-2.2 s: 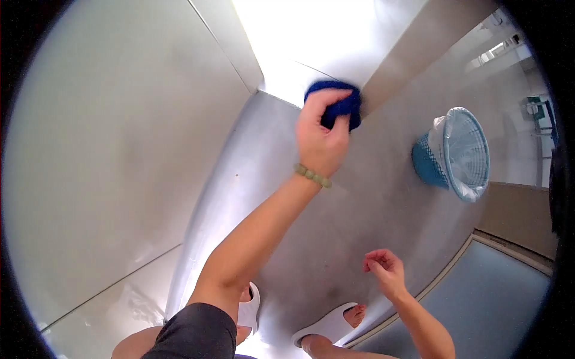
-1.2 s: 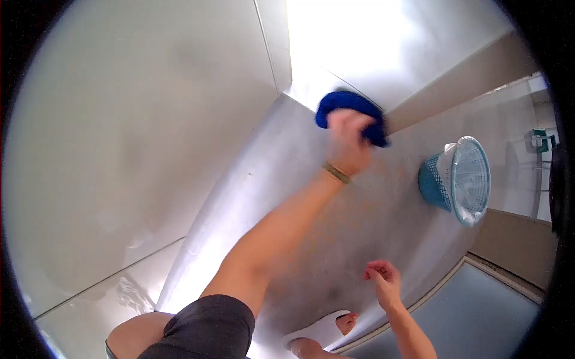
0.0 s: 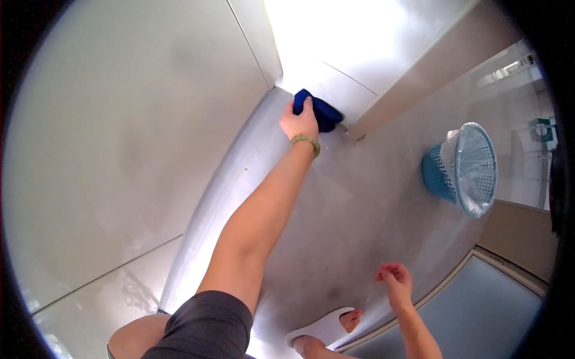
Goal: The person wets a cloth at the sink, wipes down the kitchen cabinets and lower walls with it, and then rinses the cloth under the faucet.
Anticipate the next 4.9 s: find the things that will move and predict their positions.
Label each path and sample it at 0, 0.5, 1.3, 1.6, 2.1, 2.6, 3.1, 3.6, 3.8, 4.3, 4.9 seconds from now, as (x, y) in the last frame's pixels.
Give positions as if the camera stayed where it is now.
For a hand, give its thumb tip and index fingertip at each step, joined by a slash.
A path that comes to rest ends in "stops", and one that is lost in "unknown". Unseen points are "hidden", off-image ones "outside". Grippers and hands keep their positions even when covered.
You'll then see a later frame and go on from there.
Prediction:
dark blue cloth: (319, 109) (320, 111) (322, 110) (319, 111) (297, 94) (266, 100) (258, 113) (172, 252) (176, 243) (170, 266) (166, 284)
left hand: (312, 99)/(301, 102) (311, 99)/(303, 103) (312, 99)/(303, 103) (311, 99)/(300, 103) (288, 86)/(276, 84) (253, 136)/(258, 117) (238, 144)/(252, 123) (168, 262)/(174, 250) (175, 266)/(177, 255) (169, 292)/(169, 280) (166, 299)/(164, 287)
right hand: (383, 272)/(383, 268) (383, 271)/(383, 267) (383, 267)/(382, 263) (383, 266)/(382, 262) (390, 271)/(389, 267) (389, 270)/(385, 266) (376, 265)/(371, 260) (330, 298)/(323, 290) (325, 323)/(316, 315) outside outside

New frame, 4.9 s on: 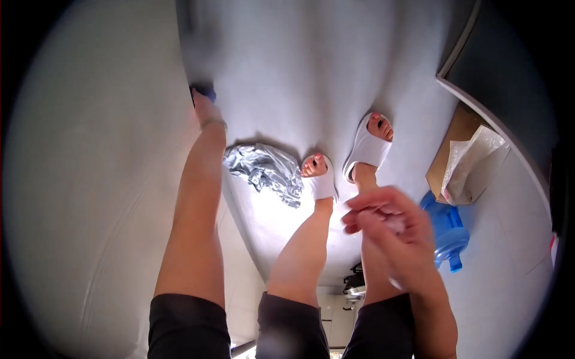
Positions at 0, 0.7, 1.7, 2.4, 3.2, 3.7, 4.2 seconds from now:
dark blue cloth: (203, 92) (235, 202) (254, 247) (244, 229) (274, 292) outside outside
left hand: (211, 112)/(203, 100) (240, 220)/(235, 212) (257, 256)/(254, 250) (250, 241)/(247, 235) (280, 300)/(278, 297) outside outside
right hand: (361, 219)/(351, 205) (340, 278)/(337, 271) (315, 296)/(315, 292) (323, 312)/(323, 309) (298, 340)/(294, 339) outside outside

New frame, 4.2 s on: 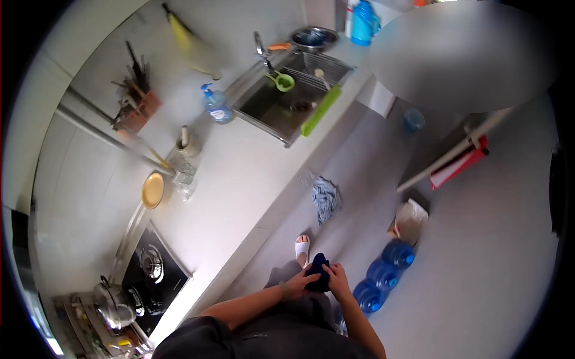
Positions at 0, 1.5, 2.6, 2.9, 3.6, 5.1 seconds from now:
dark blue cloth: (318, 273) (307, 144) (282, 81) (267, 73) (262, 58) (281, 84)
left hand: (319, 274)/(321, 264) (299, 145)/(302, 141) (277, 81)/(279, 80) (264, 73)/(266, 76) (267, 58)/(257, 58) (272, 88)/(276, 93)
right hand: (323, 269)/(324, 268) (316, 76)/(314, 77) (268, 64)/(265, 64) (269, 65)/(265, 64) (259, 54)/(252, 63) (271, 66)/(267, 64)

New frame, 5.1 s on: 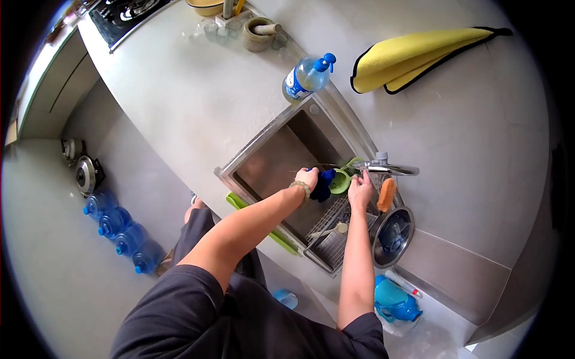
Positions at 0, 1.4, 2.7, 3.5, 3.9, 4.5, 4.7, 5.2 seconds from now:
dark blue cloth: (322, 183) (343, 165) (316, 178) (346, 164) (343, 172) (345, 174) (351, 169) (340, 175)
left hand: (317, 168)/(312, 171) (344, 164)/(338, 159) (317, 160)/(317, 164) (351, 175)/(352, 162) (355, 151)/(349, 143) (351, 166)/(347, 152) (357, 169)/(352, 153) (345, 146)/(338, 147)
right hand: (356, 175)/(364, 171) (357, 163)/(341, 153) (358, 172)/(361, 172) (370, 162)/(350, 150) (359, 160)/(345, 152) (354, 163)/(337, 153) (364, 166)/(350, 153) (350, 165)/(340, 155)

